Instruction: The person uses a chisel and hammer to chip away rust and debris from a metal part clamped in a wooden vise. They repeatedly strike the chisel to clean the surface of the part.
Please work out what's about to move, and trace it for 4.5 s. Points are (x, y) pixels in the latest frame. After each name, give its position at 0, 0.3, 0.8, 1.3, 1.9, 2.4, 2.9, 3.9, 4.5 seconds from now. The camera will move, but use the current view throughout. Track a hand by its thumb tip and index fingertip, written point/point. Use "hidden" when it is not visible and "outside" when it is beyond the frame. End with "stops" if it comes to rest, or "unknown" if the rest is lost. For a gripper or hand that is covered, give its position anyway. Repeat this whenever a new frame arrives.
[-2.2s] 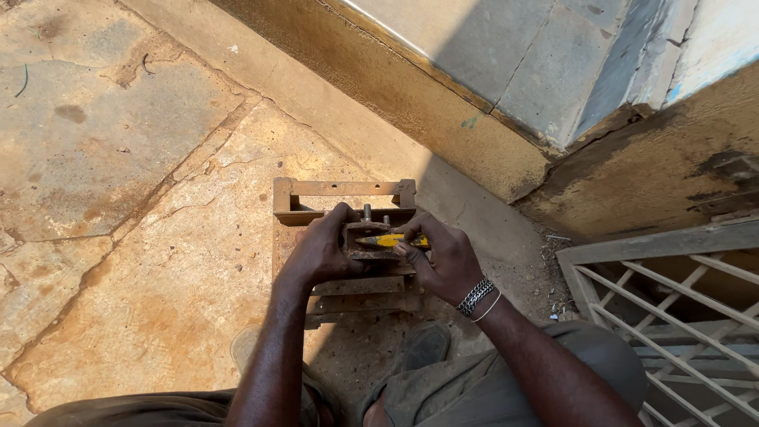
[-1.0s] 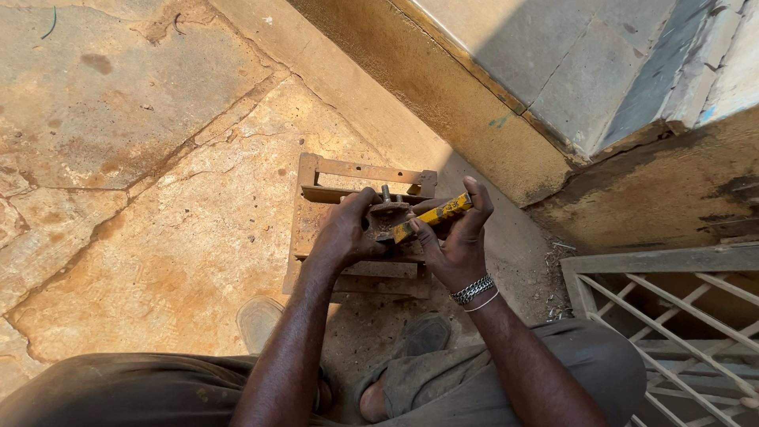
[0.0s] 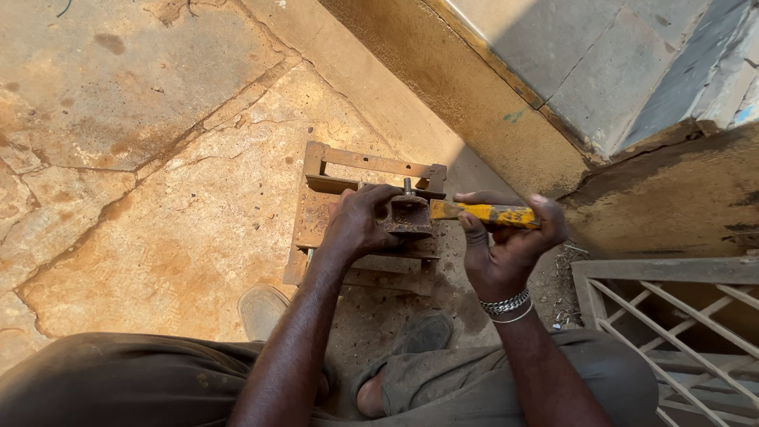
yellow chisel: (486, 215) (495, 205) (448, 211) (499, 207) (454, 202) (439, 214) (477, 205) (481, 200) (461, 208)
left hand: (402, 245)/(402, 196) (403, 247)/(401, 196) (407, 239)/(402, 186) (406, 246)/(404, 195) (417, 239)/(403, 194) stops
right hand: (462, 211)/(523, 193) (455, 206)/(506, 188) (444, 209)/(487, 177) (461, 208)/(515, 189) (435, 206)/(477, 172) (432, 212)/(472, 183) (451, 208)/(498, 184) (456, 201)/(508, 172) (454, 207)/(498, 173)

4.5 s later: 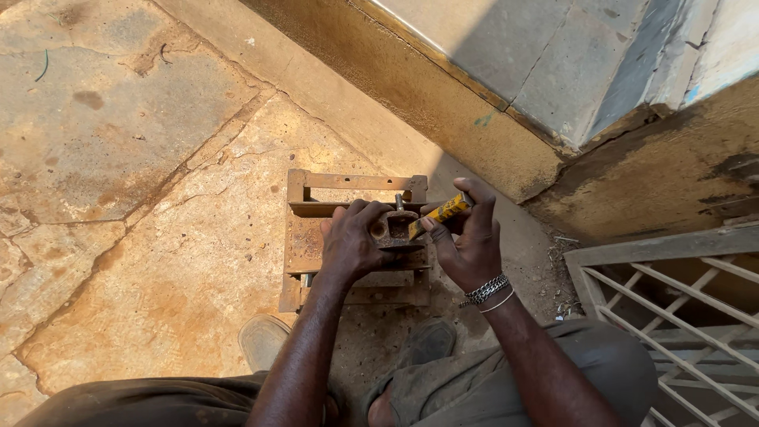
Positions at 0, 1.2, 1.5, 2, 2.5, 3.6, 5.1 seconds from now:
yellow chisel: (440, 215) (452, 220) (426, 231) (485, 234) (469, 230) (406, 238) (443, 212)
rusty round metal part with studs: (396, 229) (395, 246) (390, 249) (396, 242) (375, 231) (376, 234) (388, 243)
left hand: (411, 248)/(394, 207) (403, 270)/(394, 227) (400, 277)/(387, 227) (402, 226)/(386, 214) (396, 232)/(366, 209) (397, 253)/(344, 177) (408, 265)/(351, 190)
right hand: (434, 214)/(471, 177) (432, 225)/(478, 197) (409, 235)/(439, 202) (471, 238)/(519, 205) (471, 223)/(511, 198) (399, 231)/(406, 227) (439, 217)/(436, 211)

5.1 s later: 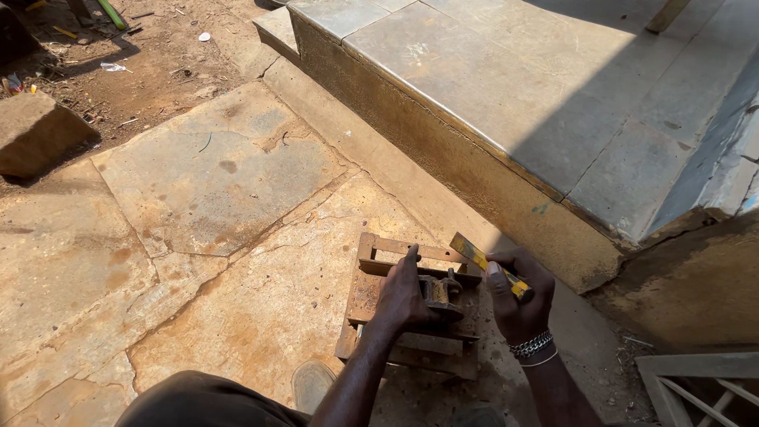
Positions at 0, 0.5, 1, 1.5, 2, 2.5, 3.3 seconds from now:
yellow chisel: (490, 266) (462, 280) (462, 281) (441, 315) (438, 310) (438, 295) (435, 274)
left hand: (455, 319)/(410, 245) (454, 310)/(414, 238) (449, 309)/(413, 238) (435, 305)/(418, 239) (428, 303)/(415, 242) (430, 319)/(412, 240) (427, 317)/(412, 238)
right hand: (485, 269)/(483, 265) (464, 269)/(467, 268) (451, 280)/(457, 276) (434, 334)/(433, 296) (435, 313)/(426, 292) (422, 324)/(427, 286) (424, 322)/(428, 285)

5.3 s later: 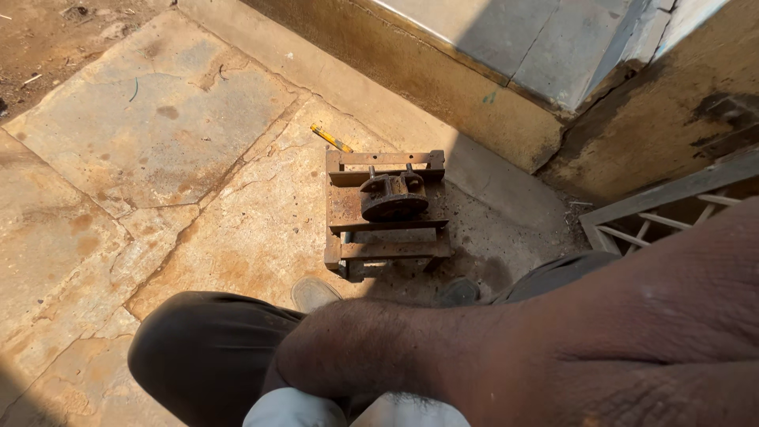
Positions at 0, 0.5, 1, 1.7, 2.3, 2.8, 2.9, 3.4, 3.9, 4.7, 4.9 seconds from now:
yellow chisel: (332, 140) (332, 140) (332, 140) (332, 140) (363, 40) outside outside (378, 58) (404, 88) (407, 86) (409, 70)
rusty round metal part with studs: (394, 197) (394, 197) (394, 197) (394, 197) (394, 197) (376, 117) (374, 121) (381, 163) (383, 163) stops
left hand: (658, 310)/(670, 336) (633, 335)/(643, 363) (489, 225)/(500, 259) (358, 288)/(365, 253) (365, 286)/(376, 239) (352, 187)/(358, 108) (355, 174)/(352, 105) (366, 189)/(361, 157) (370, 198)/(367, 162) (371, 195)/(362, 163) (370, 192)/(360, 161)

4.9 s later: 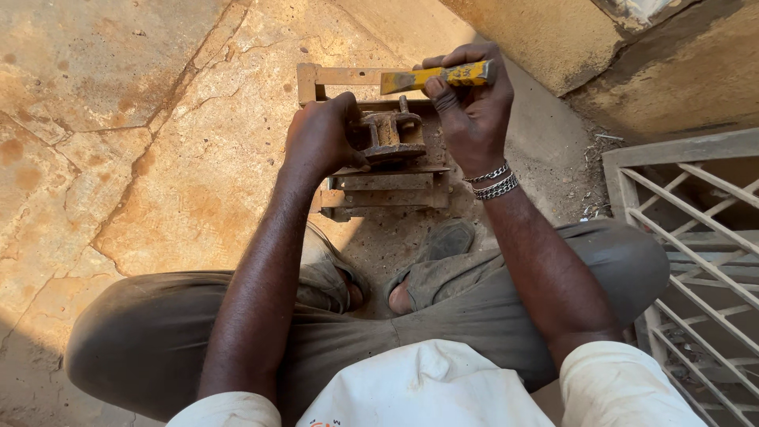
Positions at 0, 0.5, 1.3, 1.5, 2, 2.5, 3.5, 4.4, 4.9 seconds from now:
yellow chisel: (438, 77) (416, 119) (457, 76) (438, 93) (458, 68) (414, 116) (393, 106) (434, 98) (393, 115)
rusty round metal part with studs: (388, 138) (384, 140) (390, 138) (388, 143) (390, 137) (384, 142) (385, 139) (402, 144) (394, 137)
left hand: (368, 167)/(353, 122) (367, 167)/(353, 125) (364, 166)/(349, 126) (362, 163)/(352, 124) (358, 161)/(349, 126) (362, 162)/(352, 121) (366, 154)/(356, 121) (393, 160)/(387, 118) (389, 155)/(381, 109)
right hand: (424, 85)/(442, 71) (407, 120)/(418, 108) (440, 68)/(442, 68) (424, 83)/(429, 78) (440, 79)/(441, 72) (406, 110)/(409, 100) (398, 97)/(406, 88) (444, 87)/(458, 74) (422, 106)/(428, 94)

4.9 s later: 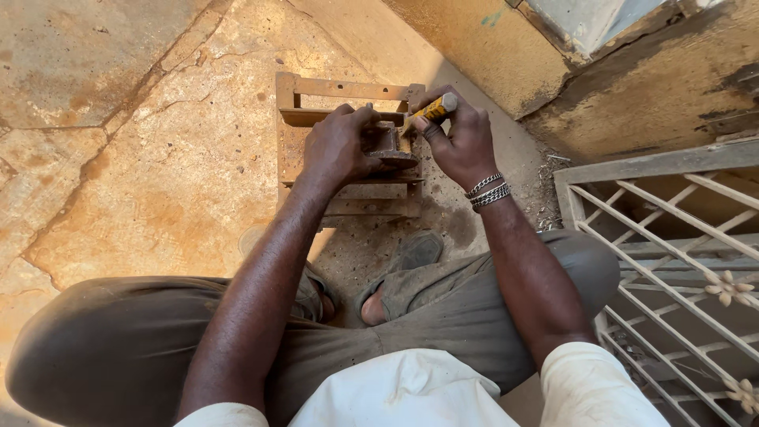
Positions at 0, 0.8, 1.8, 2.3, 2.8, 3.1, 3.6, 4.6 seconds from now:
yellow chisel: (428, 115) (451, 116) (458, 114) (433, 126) (435, 117) (448, 112) (396, 147) (404, 144)
rusty round metal part with studs: (387, 145) (395, 149) (393, 147) (383, 151) (376, 147) (377, 147) (364, 156) (368, 149)
left hand: (383, 162)/(376, 118) (388, 175)/(378, 130) (387, 171)/(376, 126) (374, 169)/(365, 122) (360, 177)/(350, 132) (362, 174)/(352, 130) (358, 178)/(352, 134) (357, 175)/(347, 129)
right hand: (421, 115)/(427, 105) (426, 124)/(435, 110) (430, 114)/(440, 101) (428, 126)/(436, 114) (413, 125)/(423, 112) (424, 114)/(433, 101) (389, 153)/(395, 138) (408, 133)/(406, 134)

